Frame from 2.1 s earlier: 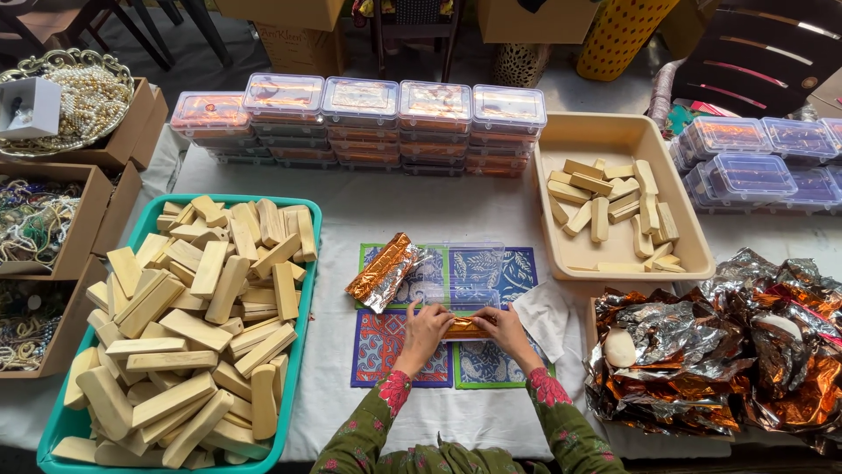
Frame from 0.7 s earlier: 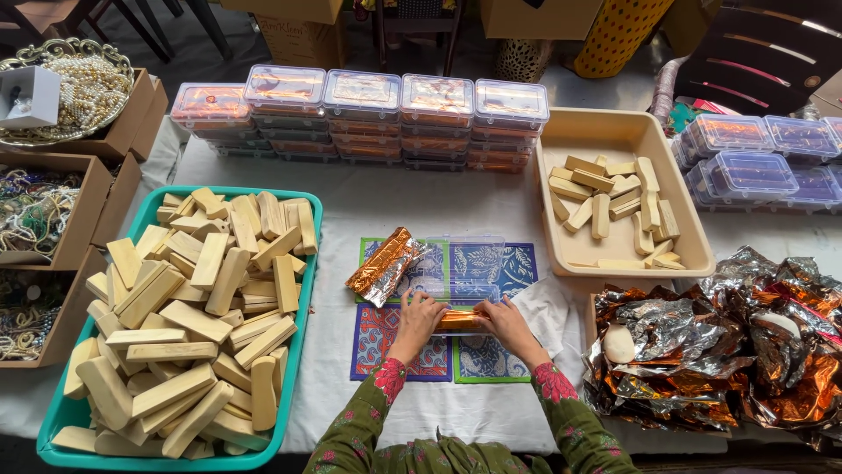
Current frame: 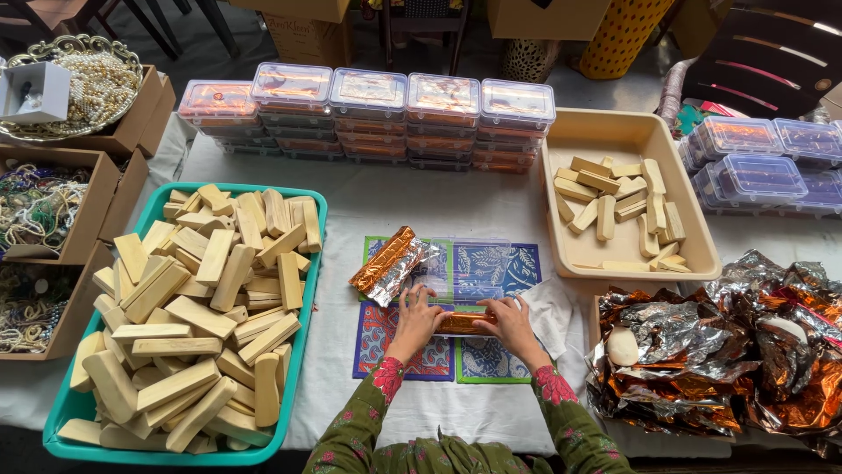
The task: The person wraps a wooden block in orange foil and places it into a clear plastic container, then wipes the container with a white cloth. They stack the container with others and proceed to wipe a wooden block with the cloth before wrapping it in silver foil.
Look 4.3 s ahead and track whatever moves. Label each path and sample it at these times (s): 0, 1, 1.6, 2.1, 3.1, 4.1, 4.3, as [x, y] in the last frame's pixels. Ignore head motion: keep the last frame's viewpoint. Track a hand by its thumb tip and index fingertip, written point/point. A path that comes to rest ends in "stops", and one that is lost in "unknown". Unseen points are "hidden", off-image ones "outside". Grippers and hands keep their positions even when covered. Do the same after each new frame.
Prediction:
orange foil-wrapped block: [385, 261] [385, 261] [385, 261] [394, 240] [395, 238] [458, 332] [457, 332]
left hand: [450, 317]/[442, 315] [431, 318]/[438, 288] [415, 291]/[401, 273] [383, 247]/[374, 243] [391, 253]/[378, 247] [450, 351]/[451, 342] [450, 347]/[450, 344]
right hand: [476, 320]/[479, 307] [492, 319]/[478, 296] [494, 323]/[484, 293] [478, 337]/[472, 317] [467, 339]/[462, 323] [469, 338]/[473, 284] [472, 336]/[469, 307]

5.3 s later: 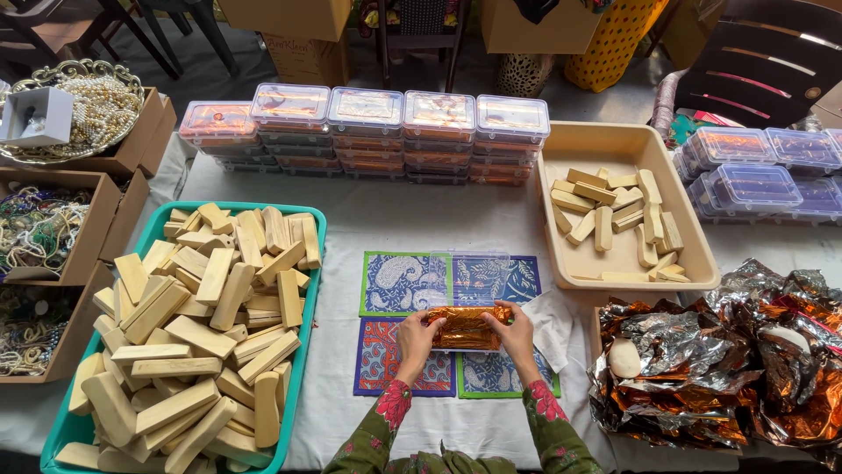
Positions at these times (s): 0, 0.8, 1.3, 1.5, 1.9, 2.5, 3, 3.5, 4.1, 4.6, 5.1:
orange foil-wrapped block: [464, 338] [464, 338] [464, 338] [464, 338] [464, 338] [464, 338] [464, 338] [462, 329] [459, 326] [460, 320] [458, 319]
left hand: [443, 319]/[430, 316] [443, 319]/[429, 307] [439, 317]/[436, 308] [428, 322]/[439, 295] [428, 318]/[435, 295] [436, 318]/[433, 299] [410, 302]/[422, 302] [433, 312]/[418, 295] [432, 316]/[429, 297] [448, 330]/[437, 300] [445, 329]/[438, 300]
right hand: [484, 313]/[496, 302] [478, 313]/[488, 307] [483, 316]/[480, 310] [491, 318]/[486, 296] [493, 320]/[486, 293] [497, 310]/[499, 293] [504, 307]/[503, 290] [493, 309]/[496, 287] [491, 313]/[488, 291] [484, 312]/[488, 290] [477, 320]/[481, 297]

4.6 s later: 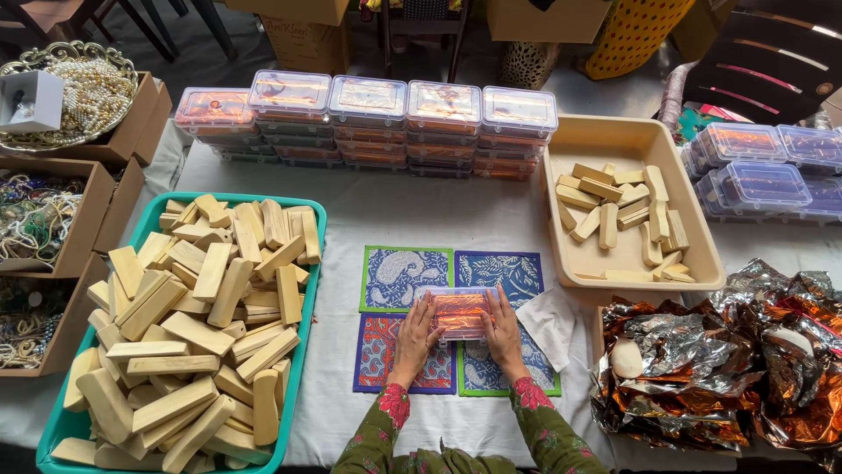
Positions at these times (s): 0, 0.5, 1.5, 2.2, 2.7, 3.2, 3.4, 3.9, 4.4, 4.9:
white cloth: [549, 324] [549, 324] [549, 324] [549, 324] [549, 324] [549, 324] [549, 324] [545, 317] [483, 345] [458, 327]
left hand: [447, 329]/[436, 298] [444, 327]/[438, 299] [437, 336]/[431, 314] [436, 335]/[431, 313] [436, 336]/[431, 314] [436, 337]/[430, 315] [435, 337]/[430, 315] [436, 334]/[420, 311] [469, 335]/[468, 328] [431, 323]/[412, 303]
right hand: [484, 312]/[489, 288] [476, 320]/[481, 296] [485, 348]/[483, 320] [476, 346]/[482, 320] [476, 347]/[482, 322] [477, 347]/[483, 324] [487, 352]/[501, 320] [538, 326]/[539, 323] [505, 326]/[501, 310] [472, 327]/[482, 303]

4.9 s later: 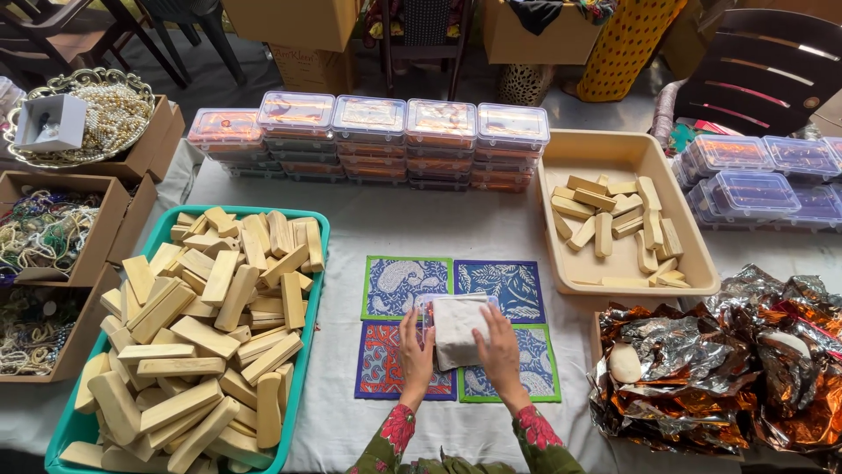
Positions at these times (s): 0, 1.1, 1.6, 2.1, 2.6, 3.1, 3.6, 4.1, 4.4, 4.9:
white cloth: [460, 329] [457, 330] [449, 316] [475, 330] [451, 329] [468, 311] [473, 317] [476, 321] [451, 317] [470, 326]
left hand: [434, 328]/[415, 308] [427, 334]/[423, 320] stops
right hand: [474, 330]/[484, 306] [446, 346]/[446, 318] [434, 324]/[439, 296] [465, 346]/[466, 319] [440, 348]/[438, 323] [449, 320]/[454, 294] [463, 332]/[462, 308] [455, 334]/[460, 309] [432, 332]/[431, 305] [455, 341]/[462, 313]

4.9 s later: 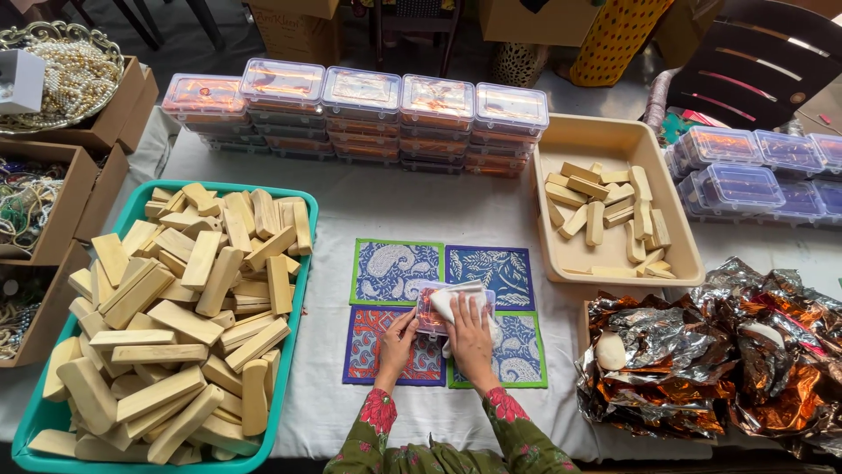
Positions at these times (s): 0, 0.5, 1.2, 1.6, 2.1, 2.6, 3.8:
clear plastic container with hinged lid: [453, 311] [449, 310] [458, 308] [458, 310] [457, 313] [466, 310] [456, 353]
orange foil-wrapped block: hidden hidden [452, 316] [452, 316] [457, 321] [465, 319] [453, 359]
orange foil-wrapped block: [452, 296] [452, 296] [452, 296] [452, 296] [457, 303] [467, 301] [457, 340]
white cloth: [463, 309] [465, 303] [466, 321] [505, 310] [510, 322] [510, 321] [518, 325]
left hand: [417, 319]/[416, 306] [419, 321]/[418, 308] [418, 320]/[418, 309] [417, 320]/[418, 310] [426, 323]/[415, 309] [437, 320]/[418, 298] [441, 352]/[442, 348]
right hand: [447, 324]/[455, 296] [454, 308]/[465, 281] [471, 343]/[460, 317] [513, 323]/[507, 300] [492, 352]/[499, 321] [491, 353]/[495, 329] [482, 373]/[478, 352]

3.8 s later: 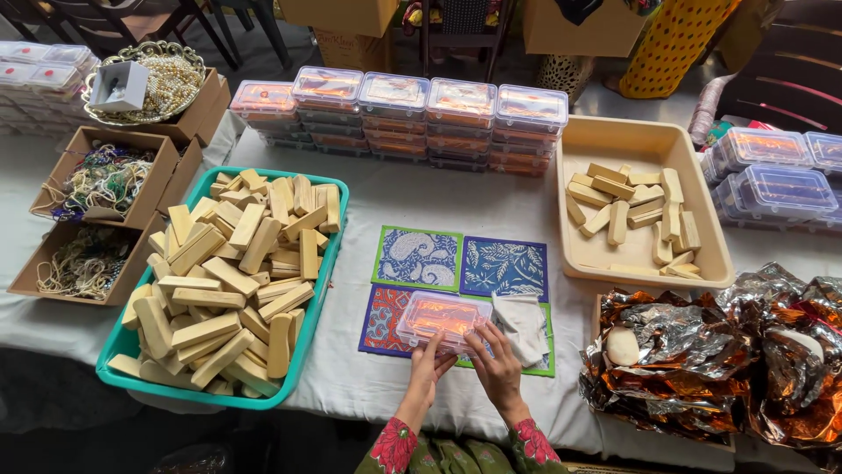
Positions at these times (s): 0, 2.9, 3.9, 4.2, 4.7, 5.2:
clear plastic container with hinged lid: [441, 323] [266, 63] stops
white cloth: [522, 328] [522, 328] [522, 328] [520, 328] [480, 326] [468, 327]
left hand: [438, 332]/[441, 330] [272, 90]/[260, 104] [465, 348]/[486, 315] [468, 383]/[489, 361] [462, 333]/[447, 310] [455, 317]/[447, 305]
right hand: [472, 352]/[467, 330] [458, 325]/[463, 308] [463, 348]/[469, 327] [474, 322]/[493, 293] [496, 310]/[492, 304] [473, 312]/[483, 299]

